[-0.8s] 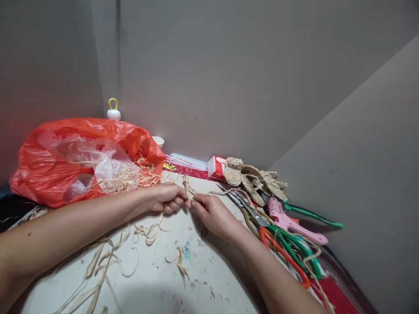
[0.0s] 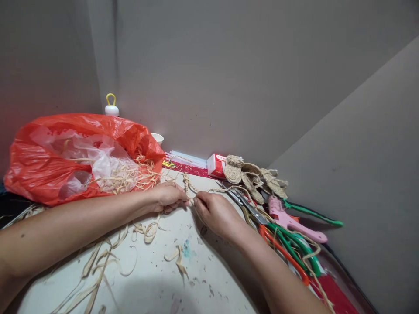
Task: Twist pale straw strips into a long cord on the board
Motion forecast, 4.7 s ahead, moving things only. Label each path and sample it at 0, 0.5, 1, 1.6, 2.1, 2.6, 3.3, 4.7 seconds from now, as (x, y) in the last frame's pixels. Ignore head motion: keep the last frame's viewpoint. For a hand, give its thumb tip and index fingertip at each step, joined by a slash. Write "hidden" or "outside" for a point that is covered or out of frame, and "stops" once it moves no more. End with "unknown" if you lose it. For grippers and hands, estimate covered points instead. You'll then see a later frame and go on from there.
left hand: (189, 200)/(188, 204) (192, 198)/(181, 196) (195, 200)/(192, 203) (196, 201)/(191, 205) (191, 201)/(189, 207) (191, 208)/(196, 210) (188, 200)/(188, 202) (191, 202)/(188, 204)
right hand: (196, 200)/(198, 211) (190, 209)/(190, 217) (190, 230)/(203, 247) (190, 194)/(197, 210) (190, 197)/(202, 205) (188, 194)/(202, 208) (190, 199)/(196, 204) (191, 205)/(193, 216)

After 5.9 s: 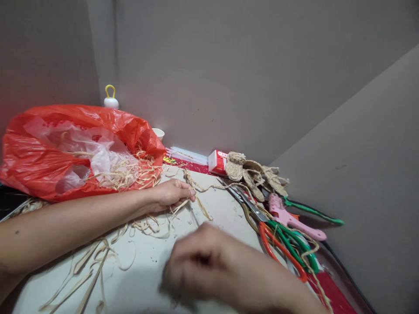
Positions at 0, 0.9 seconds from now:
left hand: (200, 194)/(193, 200) (193, 200)/(190, 208)
right hand: (175, 269)/(186, 286) (209, 178)/(208, 180)

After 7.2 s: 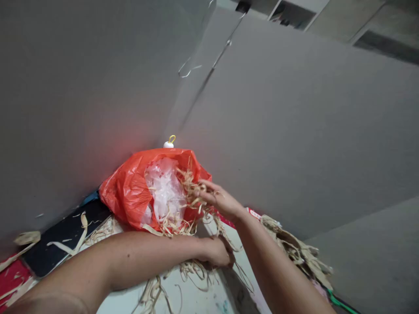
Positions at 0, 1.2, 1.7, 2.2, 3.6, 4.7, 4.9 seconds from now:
twisted straw cord: (223, 234) hidden hidden (227, 239) (225, 236) (234, 238) (238, 242)
long pale straw strip: (195, 194) (217, 236) (205, 219) (239, 202) (342, 287) outside outside
tangle of loose straw strips: (187, 201) (189, 209) stops
right hand: (196, 194)/(193, 183) (256, 248)/(249, 258) (208, 200)/(203, 192) (281, 206)/(273, 200) (408, 242)/outside (285, 265)/(284, 269) (256, 265)/(255, 267)

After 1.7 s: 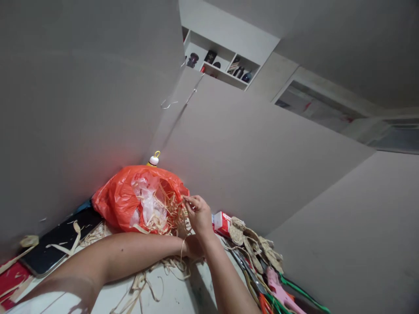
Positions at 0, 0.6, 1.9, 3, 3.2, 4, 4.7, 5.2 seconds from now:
twisted straw cord: hidden (203, 237) (201, 235) (206, 234) (209, 237) (212, 238) stops
long pale straw strip: (183, 218) (205, 201) (254, 244) (253, 298) (245, 305) (213, 289) (195, 272) (199, 278)
right hand: (185, 202)/(181, 197) (229, 201)/(227, 199) (276, 212)/(285, 213) (234, 243)/(236, 248) (219, 250)/(220, 253) (217, 249)/(216, 254) (215, 250)/(214, 253) (233, 245)/(229, 242)

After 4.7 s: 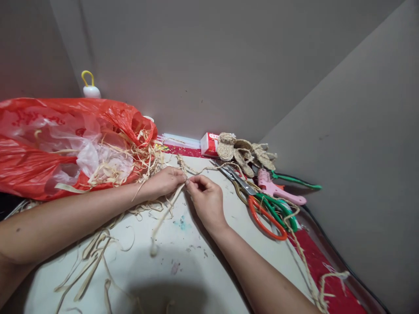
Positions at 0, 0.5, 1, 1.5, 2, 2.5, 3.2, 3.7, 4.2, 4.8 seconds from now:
long pale straw strip: (167, 212) (170, 217) (169, 220) (164, 215) (162, 217) (159, 225) (162, 208) (162, 206) (168, 209) (170, 205)
left hand: (188, 180)/(180, 185) (189, 176)/(183, 184) (188, 178)/(183, 186) (185, 177)/(181, 186) (185, 186)/(185, 195) (188, 193)/(192, 192) (185, 184)/(184, 189) (187, 186)/(186, 193) (186, 186)/(184, 192) (189, 184)/(185, 189)
right hand: (188, 182)/(188, 185) (207, 169)/(205, 167) (184, 175)/(188, 190) (186, 178)/(191, 186) (185, 180)/(194, 188) (183, 183)/(191, 189) (186, 186)/(190, 191) (184, 188)/(186, 195) (190, 189)/(191, 198) (182, 200)/(181, 207)

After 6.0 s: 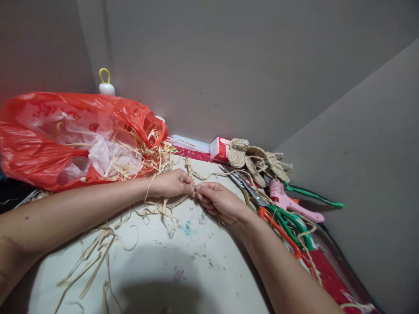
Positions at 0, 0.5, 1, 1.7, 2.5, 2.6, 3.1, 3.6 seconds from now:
red plastic bag: (79, 141) (79, 141) (79, 141) (79, 141) (79, 141) (99, 153) (93, 148) (95, 152)
long pale straw strip: (173, 206) (182, 230) (206, 230) (220, 226) (218, 228) (217, 226) (211, 219) (210, 218)
tangle of loose straw strips: (147, 161) (147, 161) (147, 161) (147, 161) (147, 161) (147, 161) (151, 166) (154, 168)
left hand: (196, 192)/(195, 198) (194, 197)/(199, 203) (197, 191)/(195, 198) (185, 173)/(176, 178) (170, 127)/(162, 131) (150, 131)/(145, 135) (159, 114)/(156, 110) (152, 146)/(152, 147)

